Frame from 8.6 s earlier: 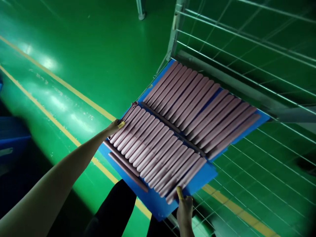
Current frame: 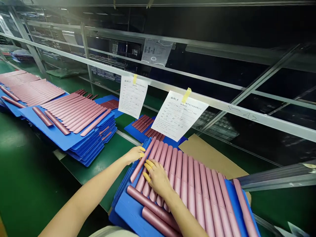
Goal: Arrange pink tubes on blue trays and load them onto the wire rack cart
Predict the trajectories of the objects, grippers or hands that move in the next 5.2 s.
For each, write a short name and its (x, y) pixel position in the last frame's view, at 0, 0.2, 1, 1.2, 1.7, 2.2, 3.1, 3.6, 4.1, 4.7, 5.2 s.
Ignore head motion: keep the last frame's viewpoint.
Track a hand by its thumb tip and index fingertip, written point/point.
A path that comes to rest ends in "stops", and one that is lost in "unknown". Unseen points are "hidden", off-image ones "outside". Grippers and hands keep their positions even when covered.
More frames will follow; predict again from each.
blue tray of pink tubes: (185, 196) (188, 206) stops
pink ridged tube: (154, 209) (154, 209) (154, 209) (154, 209) (158, 212) (172, 228) outside outside outside (185, 230) (185, 230)
pink ridged tube: (162, 225) (162, 225) outside outside outside outside outside (162, 233) outside outside (187, 220)
pink ridged tube: (245, 209) (245, 209) (245, 209) (245, 209) (245, 209) (245, 209) (245, 209) (245, 209) (245, 209) (254, 228) outside
left hand: (144, 156)/(146, 153) (143, 157)/(145, 151) (141, 159)/(144, 156) (141, 160)/(144, 156) (127, 189)/(130, 183) (142, 199)/(143, 195) (144, 218)/(139, 202) (128, 202)/(127, 188) (143, 228)/(151, 219) (148, 211)/(154, 201) (146, 162)/(143, 156)
right hand: (146, 172)/(144, 164) (147, 172)/(145, 165) outside outside outside outside outside outside outside (252, 234)/(256, 226) outside

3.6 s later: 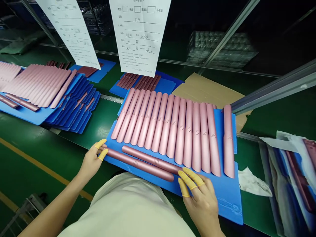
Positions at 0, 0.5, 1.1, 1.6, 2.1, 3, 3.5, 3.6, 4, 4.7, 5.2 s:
pink ridged tube: (156, 162) (162, 168) (146, 157) stops
pink ridged tube: (228, 140) (228, 140) (232, 142) (225, 152) (225, 146) (220, 142) stops
pink ridged tube: (123, 113) (123, 113) (123, 113) (122, 117) (122, 117) (121, 125) (119, 122) (120, 121) (123, 119) (123, 119) (123, 116)
left hand: (107, 150)/(106, 141) (122, 163)/(128, 157) (121, 152)/(126, 144) (122, 115)/(121, 111) (126, 104)/(127, 101) (161, 91)/(161, 92) (132, 96)/(135, 93) (120, 107)/(122, 104) (121, 119)/(123, 116) (120, 118)/(123, 112) (128, 125)/(130, 125)
right hand: (181, 179)/(179, 171) (186, 180)/(182, 172) (229, 146)/(236, 140) (226, 155)/(226, 153) (204, 114)/(204, 107) (174, 97)/(171, 96) (197, 105)/(192, 100) (200, 108)/(195, 103) (204, 109)/(202, 103) (139, 138)/(134, 133) unknown

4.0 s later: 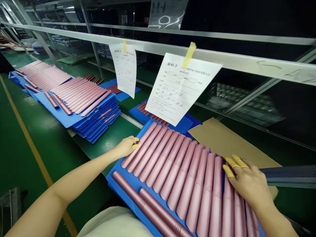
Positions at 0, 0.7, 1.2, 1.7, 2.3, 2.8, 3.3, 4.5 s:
pink ridged tube: (252, 214) (252, 214) (252, 214) (252, 214) (252, 214) (252, 214) (261, 230) (265, 232)
left hand: (137, 145)/(140, 142) (137, 143)/(141, 138) (143, 154)/(145, 153) (145, 156)/(146, 155) (163, 170)/(166, 170) (177, 182)/(180, 182) (191, 192)/(194, 192) (223, 226)/(222, 221)
right hand: (227, 165)/(224, 157) (153, 173)/(148, 165) unknown

